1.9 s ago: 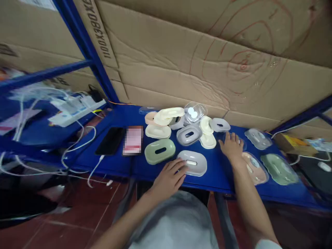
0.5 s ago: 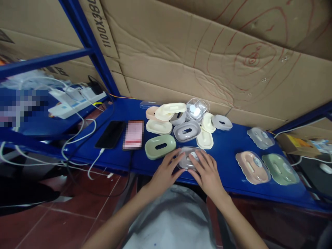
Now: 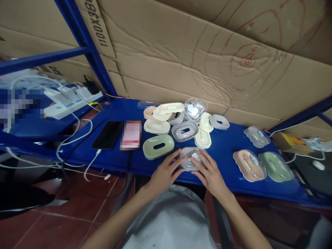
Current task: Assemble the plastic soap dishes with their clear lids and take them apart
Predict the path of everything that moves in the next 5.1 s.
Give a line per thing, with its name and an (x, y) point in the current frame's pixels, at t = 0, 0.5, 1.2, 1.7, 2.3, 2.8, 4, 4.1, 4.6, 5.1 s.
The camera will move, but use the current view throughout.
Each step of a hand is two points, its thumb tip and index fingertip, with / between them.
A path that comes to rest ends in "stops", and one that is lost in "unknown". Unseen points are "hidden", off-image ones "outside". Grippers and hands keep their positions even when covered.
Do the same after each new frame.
gray soap dish with cream base: (190, 158) (241, 136) (239, 131) stops
clear lid with sticker: (191, 157) (241, 134) (240, 130) stops
pink soap dish with lid: (250, 165) (250, 165) (251, 151) (254, 153) stops
gray slotted soap tray: (219, 122) (219, 122) (219, 122) (219, 122) (222, 147) (235, 154) (191, 160) stops
cream soap dish base: (203, 139) (203, 139) (203, 139) (203, 139) (203, 139) (205, 141) (189, 162) (189, 162) (190, 160) (190, 159)
gray slotted soap tray: (185, 131) (185, 131) (185, 131) (185, 131) (185, 131) (185, 131) (185, 131) (185, 131) (184, 132) (224, 163)
left hand: (183, 170)/(187, 157) (181, 168)/(186, 161) (182, 169)/(186, 165) (183, 169)/(186, 166) (166, 157)/(168, 148) (177, 169)/(184, 162) (182, 173)/(187, 165) stops
right hand: (195, 172)/(191, 159) (241, 135)/(245, 131) (244, 146)/(250, 138) (226, 133)/(228, 123) (218, 158)/(217, 150) (200, 154)/(198, 147) (196, 177)/(189, 167) (196, 177)/(189, 167) (195, 139)/(192, 139) (229, 153)/(225, 152)

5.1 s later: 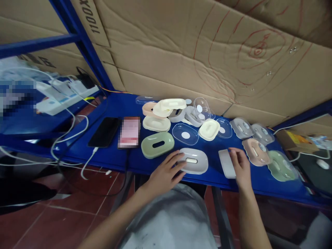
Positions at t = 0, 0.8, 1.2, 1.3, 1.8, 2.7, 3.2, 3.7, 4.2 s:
gray slotted soap tray: (193, 160) (194, 162) (194, 161) (194, 162) (192, 161) (191, 161) (247, 158) (252, 162) (250, 153)
clear lid with sticker: (185, 134) (185, 134) (185, 134) (185, 134) (199, 134) (192, 159) (247, 156) (251, 161) (249, 151)
gray slotted soap tray: (228, 163) (227, 158) (228, 158) (228, 158) (235, 159) (235, 159) (235, 159) (227, 158) (201, 153)
left hand: (183, 172)/(188, 165) (184, 172)/(188, 165) (183, 173)/(188, 165) (183, 173)/(188, 164) (182, 171)/(187, 164) (184, 172)/(187, 158) (184, 172)/(191, 159) (215, 177)/(221, 169) (183, 163)/(188, 159)
right hand: (232, 152)/(227, 151) (234, 156)/(230, 151) (230, 149)/(230, 146) (228, 147)/(226, 141) (207, 141)/(205, 139) (194, 174)/(193, 156) (236, 167)/(253, 155) (240, 168)/(252, 159) (219, 137)/(220, 130)

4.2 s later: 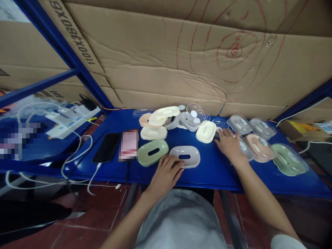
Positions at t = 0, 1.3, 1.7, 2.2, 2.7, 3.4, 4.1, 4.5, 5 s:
gray slotted soap tray: (185, 157) (183, 147) (184, 149) (187, 158) (185, 159) (185, 157) (188, 165) stops
cream soap dish base: (206, 131) (186, 157) (184, 160) (187, 159) (187, 159) (185, 157) (189, 165) hidden hidden
clear lid with sticker: (221, 127) (206, 148) (210, 144) (211, 144) (211, 144) (210, 143) (193, 159) (189, 163) (190, 162)
left hand: (181, 168)/(186, 164) (189, 154)/(189, 153) (186, 166)/(189, 156) (179, 173)/(184, 162) (180, 174)/(185, 164) (180, 171)/(184, 163) (183, 178)/(184, 155) (183, 176)/(183, 157) (182, 175)/(183, 157)
right hand: (217, 137)/(217, 130) (199, 164)/(190, 157) (204, 159)/(196, 146) (201, 163)/(191, 153) (197, 167)/(189, 158) (200, 163)/(195, 153) (207, 153)/(202, 147) (197, 163)/(190, 155) (196, 174)/(193, 155)

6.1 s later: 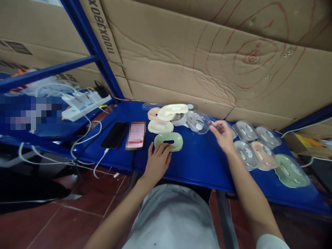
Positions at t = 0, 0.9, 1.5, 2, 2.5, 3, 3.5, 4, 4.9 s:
green slotted soap tray: (169, 142) (166, 141) (166, 141) (184, 141) (192, 134) (192, 134) (187, 135) (195, 158) (186, 164)
cream soap dish base: (160, 127) (160, 127) (160, 127) (160, 127) (157, 127) (168, 133) (196, 160) (196, 168) (186, 164)
clear lid with sticker: (201, 122) (213, 131) (206, 140) (211, 142) (211, 142) (211, 142) (211, 142) (211, 142) (204, 147)
clear lid with sticker: (199, 125) (187, 158) (181, 166) (164, 157) (165, 151) (163, 150) (165, 143) stops
left hand: (169, 153)/(173, 147) (183, 170)/(187, 161) (175, 177)/(180, 169) (159, 168)/(165, 159) (167, 161)/(172, 153) (168, 161)/(172, 152) (183, 143)/(186, 138) (191, 170)/(195, 165) (178, 174)/(182, 164)
right hand: (211, 127)/(214, 126) (220, 136)/(218, 136) (192, 149)/(187, 141) (193, 149)/(188, 144) (162, 133)/(162, 130) (178, 143)/(177, 141) (204, 174)/(199, 170) (203, 172)/(200, 161) (205, 157)/(205, 143)

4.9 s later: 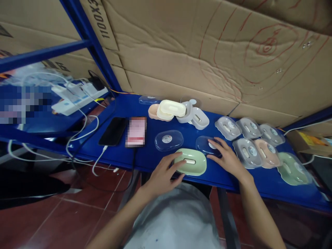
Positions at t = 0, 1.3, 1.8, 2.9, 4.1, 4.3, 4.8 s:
green slotted soap tray: (190, 162) (189, 161) (189, 162) (224, 139) stops
clear lid with sticker: (209, 145) (191, 160) (191, 160) (225, 137) stops
gray slotted soap tray: (199, 118) (199, 118) (199, 118) (200, 120) (194, 149) (197, 152) (181, 155)
cream soap dish base: hidden hidden hidden hidden (192, 127) (192, 127) (195, 145)
left hand: (181, 173)/(186, 163) (180, 172)/(182, 156) (180, 173)/(182, 156) (168, 156)/(171, 148) (174, 157)/(179, 145) (190, 168)/(197, 158) (175, 168)/(180, 162)
right hand: (209, 155)/(208, 141) (193, 175)/(186, 163) (193, 174)/(185, 163) (199, 130)/(201, 122) (204, 148)/(198, 142) (193, 132)/(190, 127) (206, 158)/(198, 155)

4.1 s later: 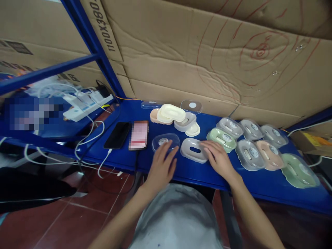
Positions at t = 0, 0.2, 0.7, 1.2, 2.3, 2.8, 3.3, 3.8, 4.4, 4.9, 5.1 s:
clear lid with sticker: (166, 144) (165, 142) (165, 142) (165, 142) (196, 151) (196, 154) (198, 151) (197, 152) (197, 151) (200, 153) (202, 158)
gray slotted soap tray: (195, 150) (197, 153) (182, 156) (198, 151) (197, 155) (197, 157) (199, 153) (198, 154) (198, 153) (201, 155) (203, 161)
cream soap dish base: (192, 129) (193, 130) (195, 147) (199, 161) (196, 157) (197, 157) (199, 154) (198, 154) (197, 153) (199, 155) (202, 160)
left hand: (175, 159)/(180, 147) (190, 169)/(197, 159) (176, 169)/(181, 163) (195, 161)/(198, 156) (192, 164)/(196, 155) (189, 165)/(194, 161) (191, 161)/(197, 152) (190, 163)/(196, 157) (191, 162)/(195, 153) (190, 162)/(197, 155) (194, 166)/(198, 158)
right hand: (205, 150)/(199, 144) (193, 134)/(190, 129) (207, 160)/(199, 157) (207, 165)/(205, 151) (204, 167)/(204, 152) (206, 168)/(201, 159) (208, 162)/(206, 149) (206, 164)/(206, 151) (206, 163)/(206, 149) (223, 154)/(225, 143) (220, 148)/(223, 137)

